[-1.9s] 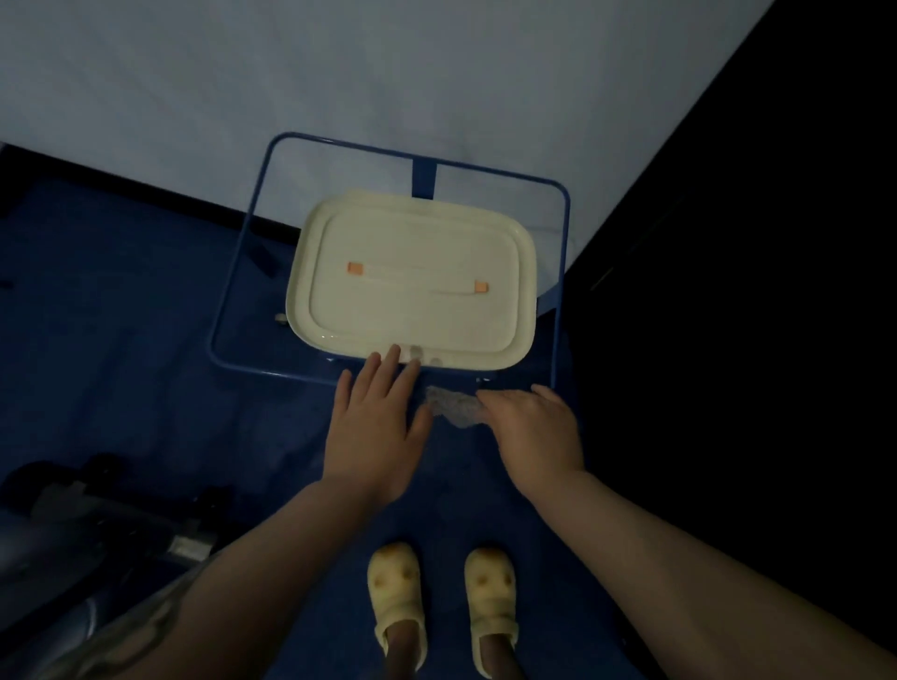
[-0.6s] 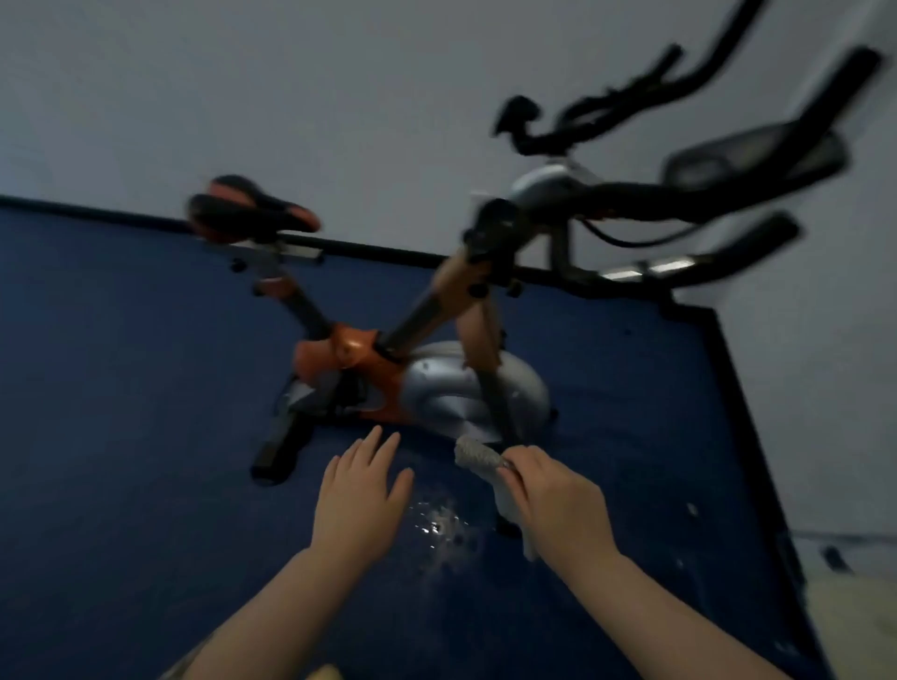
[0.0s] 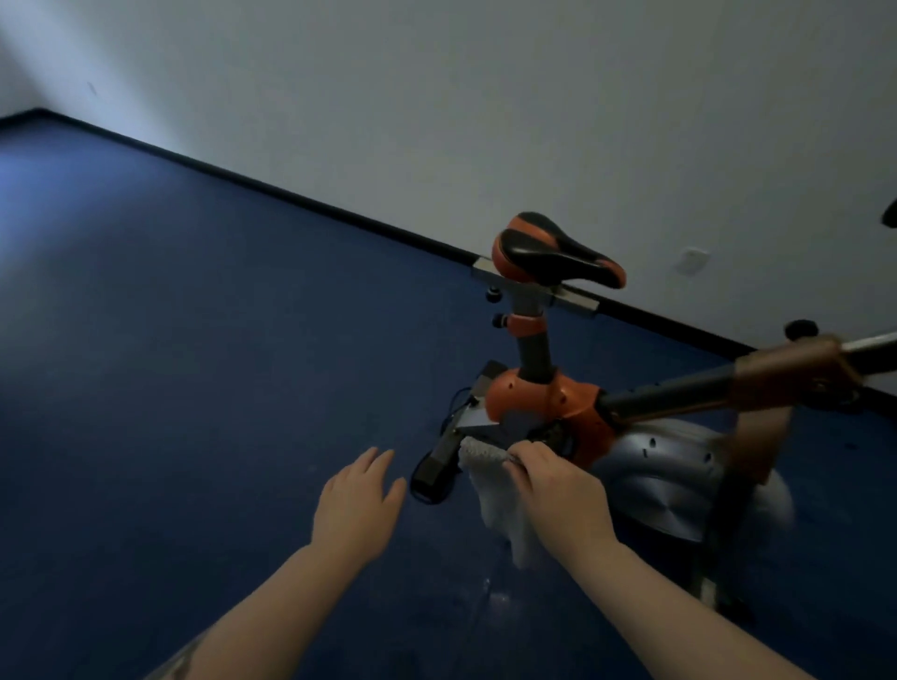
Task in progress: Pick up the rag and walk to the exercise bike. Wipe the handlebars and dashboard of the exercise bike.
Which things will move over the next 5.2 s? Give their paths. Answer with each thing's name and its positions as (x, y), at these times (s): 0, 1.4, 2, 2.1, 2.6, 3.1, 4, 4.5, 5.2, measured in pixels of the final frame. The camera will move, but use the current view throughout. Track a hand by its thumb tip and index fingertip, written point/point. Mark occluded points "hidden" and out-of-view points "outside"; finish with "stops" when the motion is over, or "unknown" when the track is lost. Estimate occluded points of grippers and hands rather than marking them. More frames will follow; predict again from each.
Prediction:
gray cleaning rag: (493, 488) (420, 215) (482, 180) (496, 179) (564, 181) (649, 190) (864, 160) outside outside
left hand: (401, 473)/(387, 443) (395, 215)/(399, 221) (447, 181)/(449, 189) (466, 175)/(467, 183) (545, 184)/(543, 194) (631, 198)/(638, 209) (891, 177)/outside outside outside
right hand: (506, 462)/(510, 463) (426, 205)/(432, 213) (482, 184)/(493, 179) (489, 189)/(504, 178) (564, 187)/(575, 184) (664, 190)/(664, 200) (888, 166)/(874, 173) outside outside

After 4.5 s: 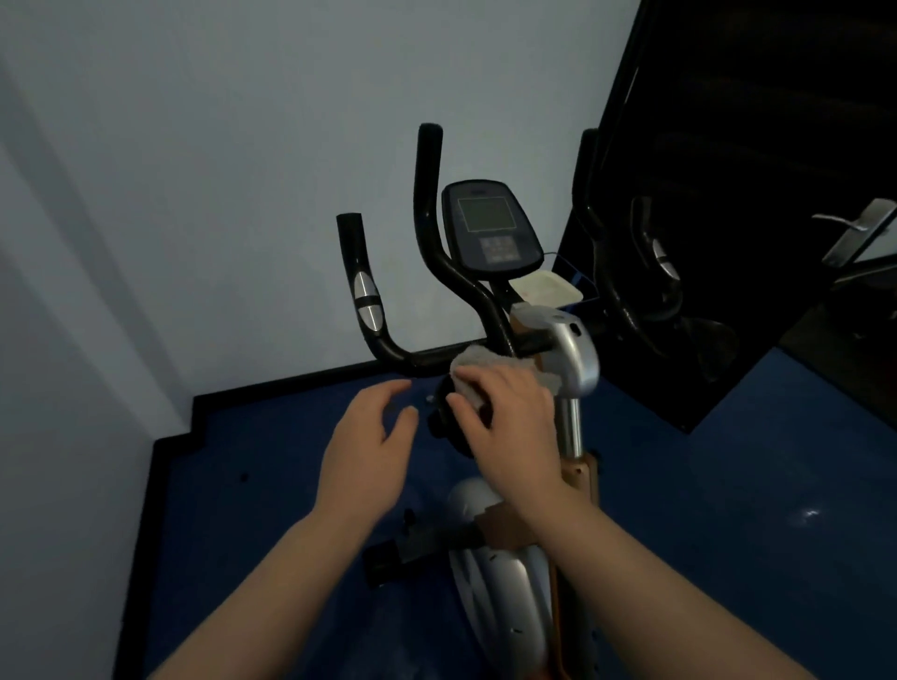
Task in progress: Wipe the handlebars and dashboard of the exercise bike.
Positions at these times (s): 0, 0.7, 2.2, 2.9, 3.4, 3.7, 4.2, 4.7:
gray cleaning rag: (491, 366) (495, 372) (497, 412) (505, 386) (498, 390) (505, 464) (440, 372) (448, 420)
left hand: (410, 406)/(409, 375) (436, 396)/(448, 376) (439, 396)/(449, 374) (441, 397)/(451, 379) (439, 398)/(451, 383) (441, 397)/(452, 383) (418, 405)/(436, 388) (405, 422)/(423, 397)
right hand: (454, 391)/(456, 371) (470, 409)/(460, 384) (489, 442)/(476, 435) (518, 338)/(510, 336) (512, 385)/(511, 376) (526, 450)/(531, 440) (457, 365)/(450, 346) (448, 455)/(443, 444)

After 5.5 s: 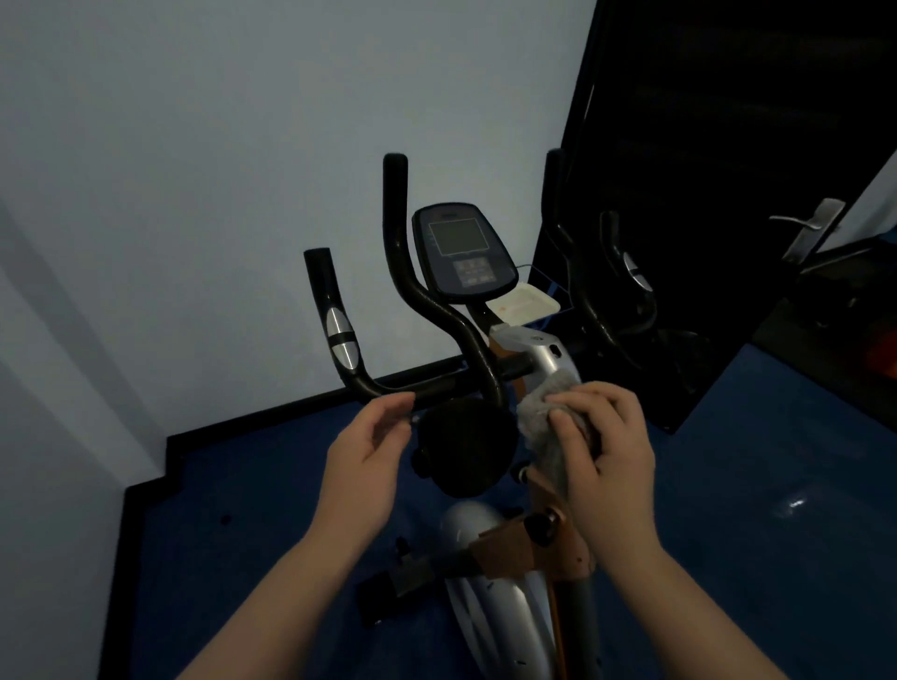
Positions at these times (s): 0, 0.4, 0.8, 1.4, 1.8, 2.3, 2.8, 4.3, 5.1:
gray cleaning rag: (547, 423) (514, 352) (422, 230) (402, 170) (408, 211) (425, 266) (434, 290) (511, 390) (486, 296)
left hand: (402, 424)/(418, 394) (417, 345)/(431, 320) (376, 225)/(386, 194) (373, 194)/(384, 154) (387, 221)/(388, 174) (407, 256)/(396, 219) (413, 282)/(411, 252) (448, 338)/(446, 307) (396, 284)/(399, 253)
right hand: (560, 411)/(550, 402) (521, 342)/(514, 330) (430, 202)/(425, 196) (389, 172)/(399, 171) (403, 214)/(406, 204) (406, 269)/(413, 264) (429, 307)/(429, 298) (501, 399)/(491, 378) (471, 280)/(465, 260)

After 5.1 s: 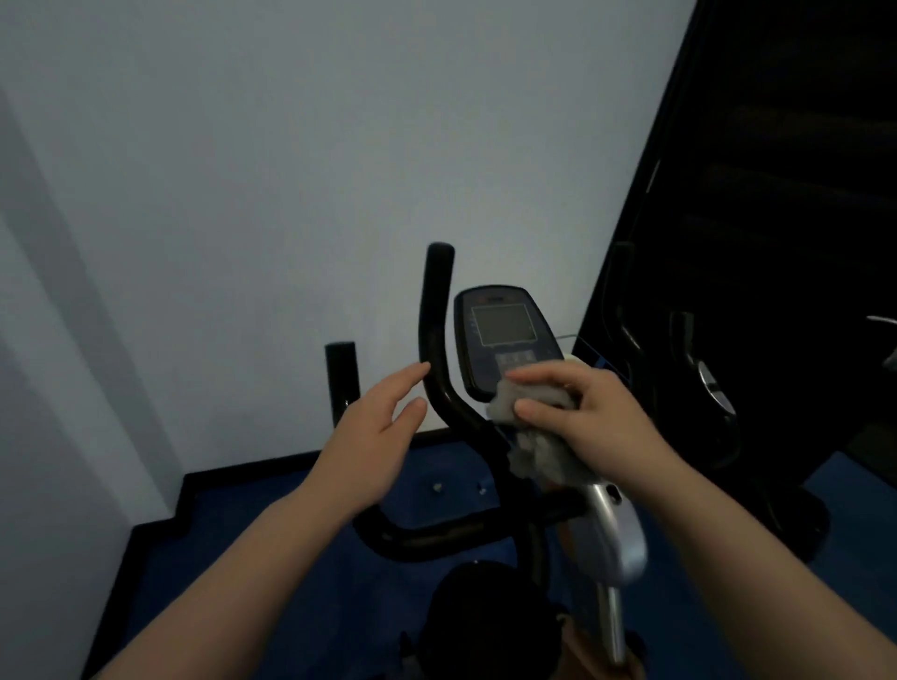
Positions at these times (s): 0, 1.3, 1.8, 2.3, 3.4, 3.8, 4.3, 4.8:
gray cleaning rag: (530, 428) (464, 406) (524, 474) (548, 540) (366, 408) (332, 340) (339, 372) (344, 404)
left hand: (420, 396)/(429, 356) (430, 391)/(430, 343) (463, 435)/(456, 379) (490, 483)/(486, 418) (322, 367)/(338, 324) (310, 362)/(320, 330) (320, 374)/(340, 330) (307, 395)/(325, 329)
right hand: (513, 404)/(507, 379) (474, 429)/(459, 418) (519, 487)/(510, 471) (533, 556)/(527, 536) (381, 368)/(383, 361) (320, 325)/(313, 328) (342, 354)/(351, 333) (336, 430)/(337, 396)

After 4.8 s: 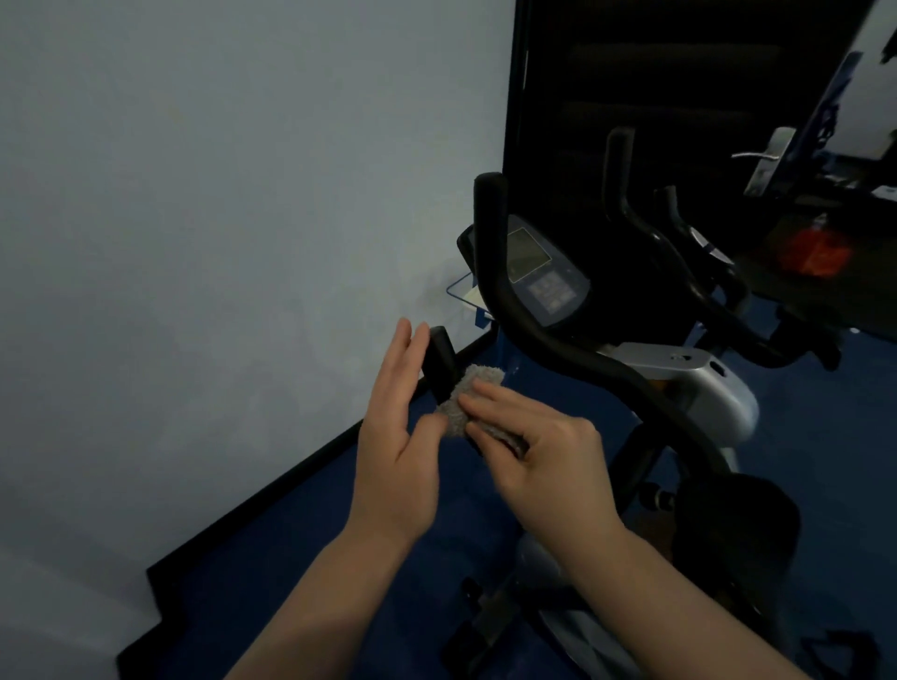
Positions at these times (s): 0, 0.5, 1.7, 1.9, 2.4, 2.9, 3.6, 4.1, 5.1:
gray cleaning rag: (472, 400) (563, 475) (605, 470) (578, 473) (525, 465) (505, 420) (707, 345) (671, 411) (793, 507)
left hand: (436, 409)/(429, 322) (542, 454)/(525, 377) (531, 455)/(523, 380) (522, 458)/(522, 384) (467, 416)/(491, 371) (457, 409)/(464, 348) (521, 444)/(514, 382) (581, 472)/(551, 411) (624, 526)/(607, 463)
right hand: (475, 432)/(463, 394) (567, 512)/(559, 466) (580, 489)/(643, 446) (566, 507)/(610, 445) (507, 510)/(547, 444) (515, 394)/(500, 355) (717, 311)/(692, 282) (674, 423)/(649, 391) (786, 514)/(758, 475)

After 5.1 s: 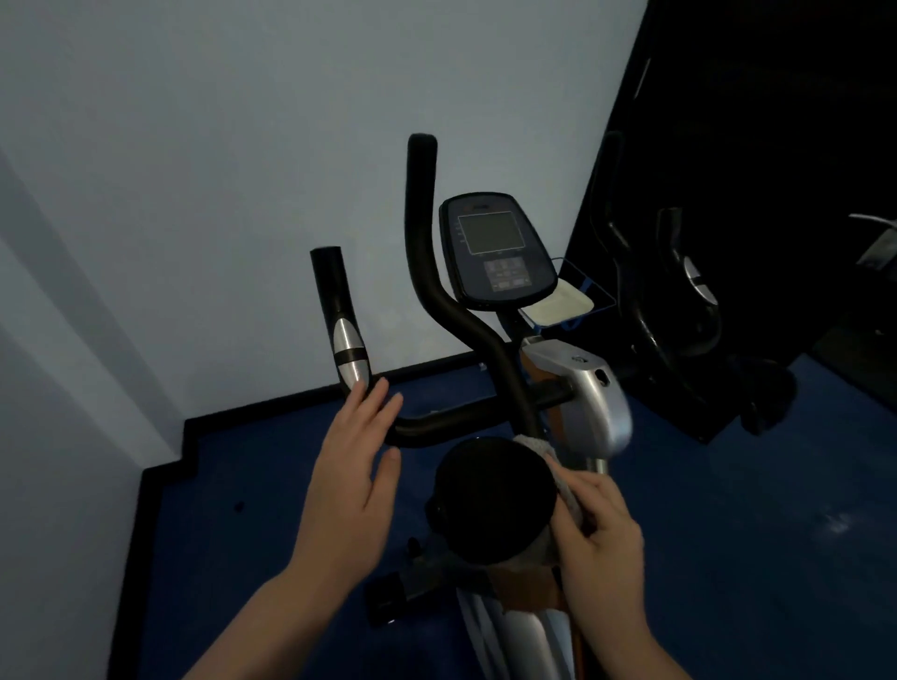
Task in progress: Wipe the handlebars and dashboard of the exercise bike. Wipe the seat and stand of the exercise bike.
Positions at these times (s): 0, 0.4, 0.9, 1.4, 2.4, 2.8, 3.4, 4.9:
gray cleaning rag: (555, 491) (510, 611) (563, 628) (641, 487) (546, 397) (540, 536) outside hidden
left hand: (396, 441)/(402, 387) (393, 512)/(405, 451) (428, 588)/(463, 518) (583, 456)/(598, 385) (511, 386)/(514, 334) (527, 415)/(527, 358) outside/(651, 673) unknown
right hand: (546, 493)/(540, 455) (526, 579)/(521, 561) (591, 615)/(599, 583) (656, 465)/(656, 438) (551, 414)/(540, 385) (552, 488)/(533, 479) outside unknown

